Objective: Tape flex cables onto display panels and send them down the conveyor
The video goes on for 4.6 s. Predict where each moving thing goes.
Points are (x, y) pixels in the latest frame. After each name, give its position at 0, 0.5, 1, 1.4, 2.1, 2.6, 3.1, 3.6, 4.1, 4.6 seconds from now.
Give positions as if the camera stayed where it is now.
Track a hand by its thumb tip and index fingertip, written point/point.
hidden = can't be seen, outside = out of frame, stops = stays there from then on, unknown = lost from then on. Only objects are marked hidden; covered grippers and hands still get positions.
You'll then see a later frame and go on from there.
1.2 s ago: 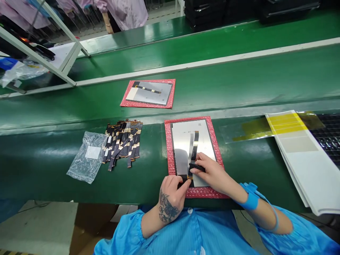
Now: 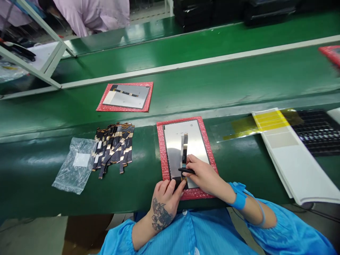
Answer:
black tweezers: (186, 171) (249, 136) (260, 134) (255, 132) (258, 136) (258, 163) (210, 182) stops
small yellow tape strip: hidden hidden hidden (227, 137) (225, 139) (223, 158) (185, 180) stops
left hand: (179, 189)/(184, 181) (177, 189)/(184, 179) (224, 157)/(225, 141) (223, 156)/(224, 142) (222, 157)/(223, 142) (198, 151)/(202, 146) (176, 185)/(179, 177) (176, 185)/(179, 177) (176, 185)/(179, 177) (177, 186)/(182, 179)
right hand: (185, 172)/(187, 175) (243, 132)/(236, 142) (249, 133)/(244, 129) (245, 131)/(245, 132) (248, 136)/(248, 135) (244, 158)/(247, 159) (201, 179)/(205, 180) (199, 177)/(203, 178) stops

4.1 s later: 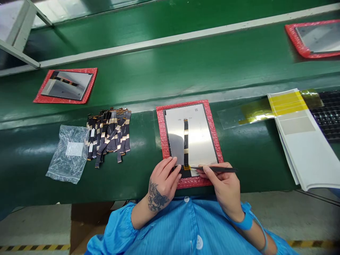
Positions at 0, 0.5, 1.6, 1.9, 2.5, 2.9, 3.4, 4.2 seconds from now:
black tweezers: (214, 169) (214, 169) (215, 170) (215, 171) (215, 171) (215, 172) (220, 170) (221, 170)
left hand: (178, 174)/(182, 166) (179, 175)/(184, 168) (181, 176)/(185, 168) (183, 176)/(183, 161) (181, 175)/(187, 168) (182, 175)/(187, 168) (182, 175)/(191, 169) (182, 177)/(178, 158)

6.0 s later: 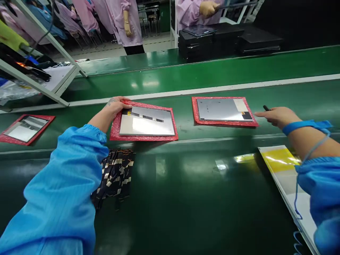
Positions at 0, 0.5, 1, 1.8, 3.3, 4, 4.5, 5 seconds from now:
display panel on red bubble wrap: (146, 122) (139, 120) (74, 141) stops
display panel on red bubble wrap: (223, 110) (215, 111) (206, 135) (188, 186) stops
black flex cable: (147, 118) (137, 116) (76, 141) stops
black flex cable: hidden hidden hidden (108, 189) (192, 188) (186, 188) stops
black tweezers: hidden (243, 110) (240, 148) outside (193, 206) (190, 208) stops
small yellow tape strip: (130, 113) (124, 114) (99, 135) (99, 135) hidden hidden hidden hidden
left hand: (134, 107)/(131, 101) (118, 110)/(116, 108) (119, 183)/(115, 181) (112, 201)/(110, 203) (178, 230)/(184, 223) stops

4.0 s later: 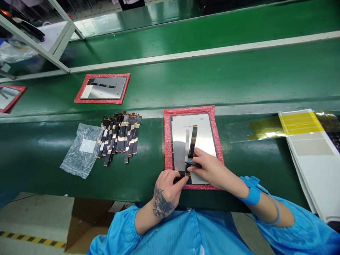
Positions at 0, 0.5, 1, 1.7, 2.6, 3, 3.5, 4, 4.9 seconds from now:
black tweezers: (194, 165) (195, 165) (194, 166) (194, 166) (292, 139) (298, 136) (296, 135) (290, 134) (326, 145)
small yellow tape strip: hidden hidden hidden hidden hidden hidden hidden (253, 136) (268, 137)
left hand: (181, 180)/(188, 177) (181, 180)/(188, 177) (182, 180)/(188, 177) (184, 183)/(189, 176) (186, 186)/(189, 173) (179, 176)/(184, 162) (245, 162)/(250, 143) unknown
right hand: (188, 166)/(189, 170) (189, 166)/(189, 171) (189, 166)/(190, 171) (190, 167)/(190, 172) (292, 124)/(264, 134) (275, 131)/(276, 129) (279, 131)/(283, 132) (276, 130)/(278, 133) (310, 139)/(307, 143)

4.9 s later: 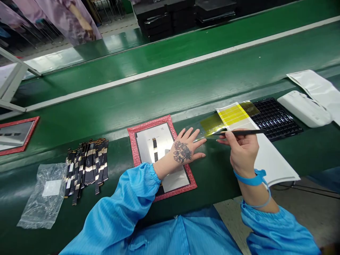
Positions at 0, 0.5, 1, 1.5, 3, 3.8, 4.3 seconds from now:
black tweezers: (237, 132) (204, 169) (180, 179) (179, 180) (178, 181) (180, 181) (185, 180)
small yellow tape strip: (207, 134) (179, 173) (161, 184) stops
left hand: (205, 156)/(205, 140) (153, 176)/(158, 171) (150, 193)/(152, 183) (150, 194)/(153, 183) (155, 195)/(159, 185) (156, 195)/(159, 186) (160, 196)/(162, 183)
right hand: (225, 131)/(232, 132) (193, 167)/(197, 168) (169, 179)/(182, 175) (168, 180)/(179, 177) (167, 181)/(179, 178) (168, 182)/(179, 179) (175, 178)/(182, 175)

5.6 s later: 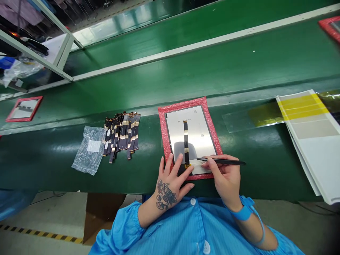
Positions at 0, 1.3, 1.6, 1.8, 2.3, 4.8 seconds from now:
display panel on red bubble wrap: (190, 138) (150, 94) (140, 88) stops
black flex cable: (186, 142) (146, 89) (137, 86) stops
black tweezers: (221, 161) (226, 157) (226, 156) (224, 156) (223, 155) hidden
small yellow tape strip: (188, 166) (127, 86) (123, 85) stops
left hand: (193, 183)/(194, 166) (124, 77)/(123, 72) unknown
right hand: (209, 157)/(214, 156) (216, 157)/(216, 156) (214, 156)/(215, 155) (213, 157)/(216, 154) (210, 155)/(213, 153) unknown

